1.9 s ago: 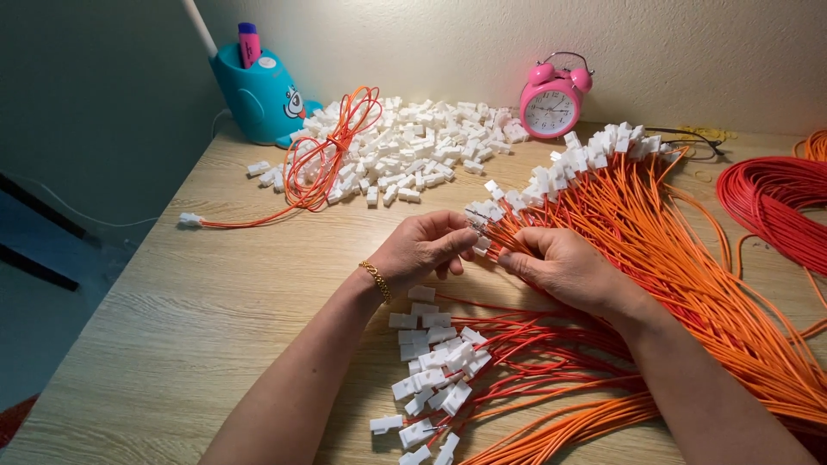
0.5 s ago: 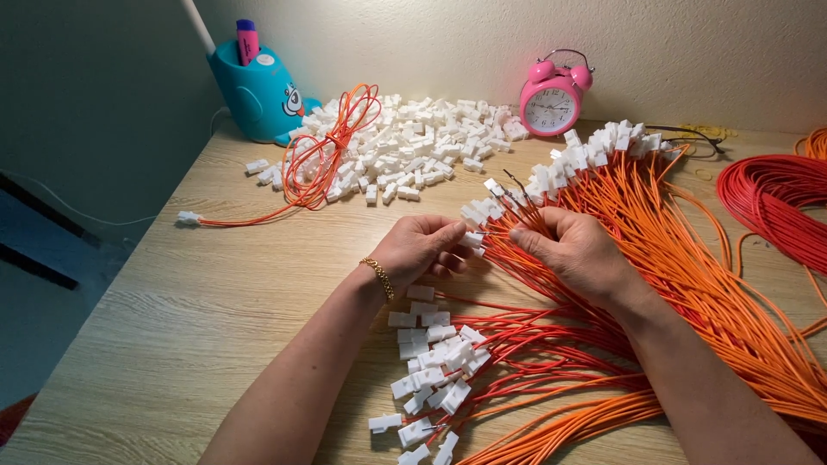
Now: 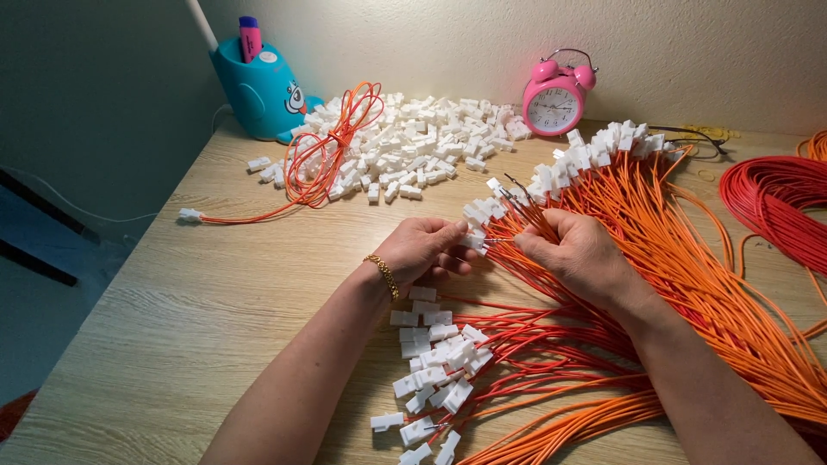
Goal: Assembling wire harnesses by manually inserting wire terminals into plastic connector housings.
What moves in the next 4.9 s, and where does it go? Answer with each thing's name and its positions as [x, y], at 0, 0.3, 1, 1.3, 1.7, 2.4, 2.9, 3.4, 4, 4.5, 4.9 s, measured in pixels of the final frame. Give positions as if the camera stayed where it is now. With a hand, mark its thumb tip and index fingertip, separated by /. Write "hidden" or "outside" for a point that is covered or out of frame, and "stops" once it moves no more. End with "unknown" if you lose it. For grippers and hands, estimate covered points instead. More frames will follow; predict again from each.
bunch of orange wires with metal terminals: [536, 221] [536, 221] [523, 226] [522, 225] [513, 230] [513, 224] [508, 229] [513, 227] [492, 252] [501, 241] [514, 234]
white connector on red wire: [474, 240] [474, 239] [475, 238] [476, 241] [479, 242] [468, 258] stops
white connector on red wire: [424, 293] [424, 293] [424, 293] [424, 293] [424, 293] [424, 293] [424, 293] [424, 293] [427, 290] [448, 245] [450, 240]
left hand: [468, 222]/[471, 238] [468, 222]/[471, 237] [470, 222]/[473, 236] [472, 223]/[476, 236] [478, 225]/[479, 241] [471, 214]/[463, 214] [484, 218]/[482, 213] [476, 221]/[474, 216] [425, 300]/[422, 280] [444, 250]/[448, 236] [448, 245]/[451, 230]
right hand: [518, 243]/[522, 248] [520, 243]/[522, 249] [513, 245]/[517, 257] [510, 245]/[519, 258] [505, 246]/[511, 256] [502, 241]/[504, 256] [493, 243]/[499, 260] [502, 237]/[501, 244] [490, 263]/[486, 268] [496, 258]/[496, 259] [506, 252]/[505, 251]

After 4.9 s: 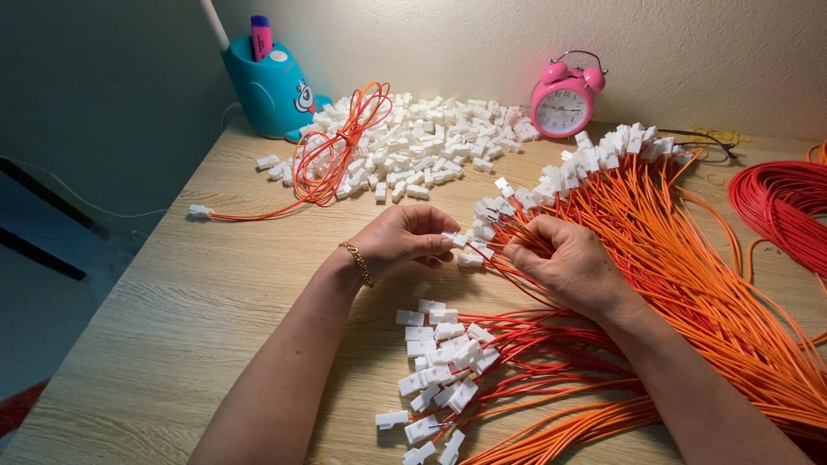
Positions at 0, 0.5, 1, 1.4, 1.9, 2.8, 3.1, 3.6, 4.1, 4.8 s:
bunch of orange wires with metal terminals: [521, 234] [519, 235] [520, 239] [516, 236] [515, 228] [508, 244] [502, 255] [502, 254] [497, 254] [503, 245]
white connector on red wire: [456, 239] [464, 238] [474, 241] [481, 243] [470, 262] stops
white connector on red wire: [432, 306] [432, 306] [432, 306] [432, 306] [432, 306] [432, 306] [435, 307] [440, 307] [445, 308] [456, 261]
left hand: [455, 245]/[458, 229] [458, 227]/[462, 234] [472, 228]/[469, 243] [482, 230]/[477, 246] [482, 224]/[477, 215] [457, 278]/[456, 260] [445, 327]/[444, 304] [443, 320]/[445, 303] [444, 315]/[445, 299] [446, 266]/[454, 245]
right hand: [512, 252]/[512, 251] [513, 254]/[520, 253] [509, 252]/[515, 252] [514, 252]/[511, 255] [505, 244]/[504, 250] [505, 258]/[504, 259] [499, 271]/[494, 274] [498, 270]/[495, 273] [494, 278]/[491, 281] [498, 263]/[501, 270]

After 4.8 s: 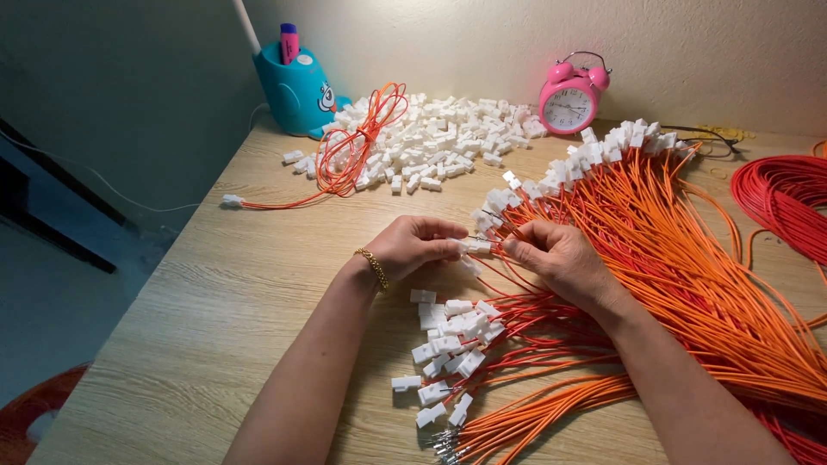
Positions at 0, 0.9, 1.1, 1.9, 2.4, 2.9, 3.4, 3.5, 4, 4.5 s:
white connector on red wire: [457, 291] [457, 291] [457, 291] [457, 291] [457, 291] [457, 291] [462, 291] [466, 279] [481, 250] [481, 251]
left hand: [457, 251]/[465, 232] [458, 236]/[465, 229] [459, 236]/[465, 229] [469, 237]/[473, 226] [477, 237]/[479, 224] [464, 252]/[456, 232] [456, 297]/[456, 290] [459, 283]/[462, 273] [480, 244]/[481, 234] [482, 243]/[485, 232]

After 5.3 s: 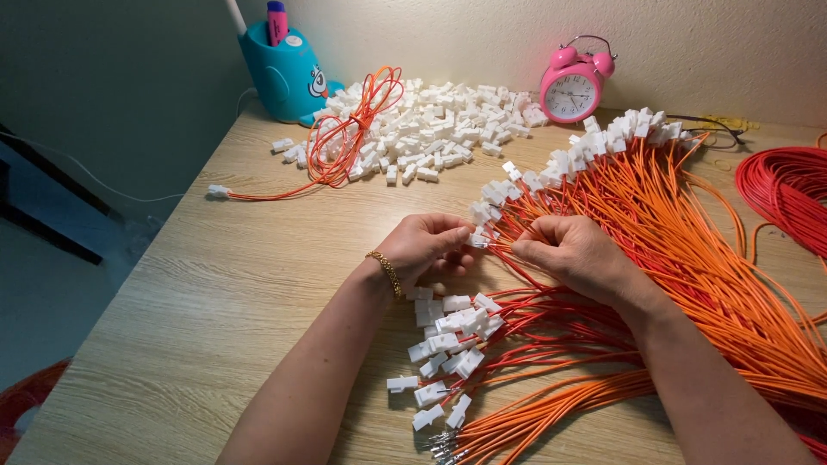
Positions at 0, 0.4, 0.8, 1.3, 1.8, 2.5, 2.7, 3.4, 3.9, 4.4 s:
bunch of orange wires with metal terminals: [529, 230] [538, 221] [539, 219] [532, 220] [529, 222] [515, 225] [514, 225] [507, 229] stops
left hand: [468, 235]/[472, 233] [469, 231]/[472, 231] [468, 231]/[470, 230] [469, 231]/[472, 230] [472, 230]/[471, 229] [478, 234]/[477, 230] [480, 232]/[479, 230] [493, 218]/[492, 201] [483, 213]/[487, 219] [492, 226]/[494, 228]
right hand: [519, 252]/[522, 258] [524, 249]/[525, 252] [525, 249]/[526, 253] [525, 247]/[526, 252] [523, 243]/[527, 256] [510, 246]/[512, 255] [509, 241]/[510, 251] [503, 234]/[494, 241] [511, 232]/[506, 237] [506, 226]/[502, 231]

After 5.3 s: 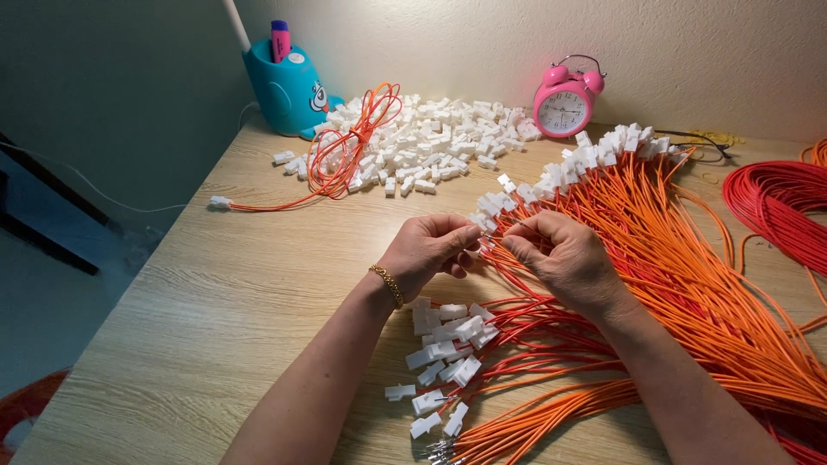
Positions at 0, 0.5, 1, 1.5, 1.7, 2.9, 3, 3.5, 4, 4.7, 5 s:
bunch of orange wires with metal terminals: [501, 235] [501, 233] [495, 238] [505, 234] [502, 234] [512, 241] [513, 239] [509, 243] [503, 247] [496, 251] [496, 251]
white connector on red wire: [452, 311] [452, 311] [452, 311] [452, 311] [455, 310] [465, 243] [466, 242] [465, 244] [467, 249] stops
left hand: [478, 230]/[480, 234] [483, 235]/[483, 232] [478, 232]/[478, 237] [466, 270]/[463, 252] [449, 320]/[453, 296] [459, 234]/[462, 239] [460, 233]/[462, 238] [459, 224]/[462, 239] [464, 223]/[466, 243] [471, 224]/[467, 248] [476, 225]/[470, 251]
right hand: [508, 237]/[509, 236] [505, 233]/[510, 229] [496, 241]/[499, 234] [511, 239]/[511, 236] [509, 239]/[507, 238] [512, 253]/[512, 250] [512, 253]/[512, 250] [509, 253]/[508, 248] [501, 252]/[503, 245] [493, 259]/[494, 255] [492, 258]/[493, 254]

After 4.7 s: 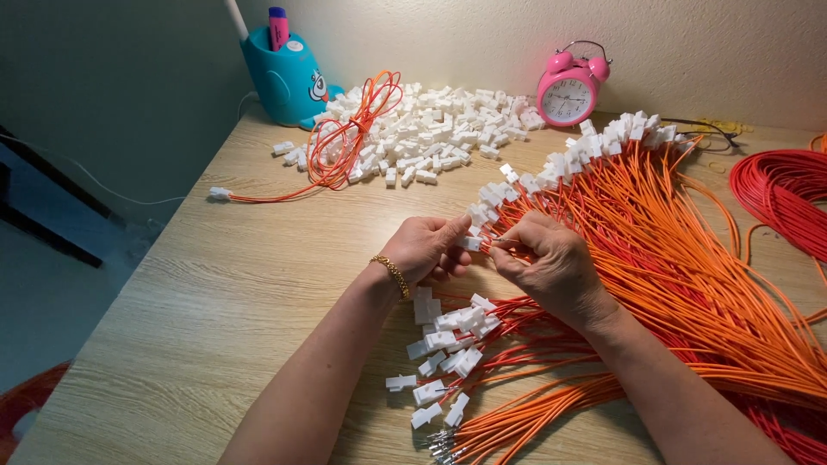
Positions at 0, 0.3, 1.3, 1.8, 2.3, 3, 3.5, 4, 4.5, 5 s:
white connector on red wire: [423, 294] [423, 294] [423, 294] [423, 293] [425, 287] [440, 259] [453, 232] [458, 235] [468, 239] [470, 243]
left hand: [473, 215]/[469, 239] [478, 216]/[471, 242] [475, 226]/[475, 222] [412, 303]/[417, 283] [418, 281]/[425, 268] [433, 261]/[439, 253] [443, 228]/[452, 224] [448, 225]/[457, 227] [461, 228]/[466, 231] [466, 231]/[470, 238]

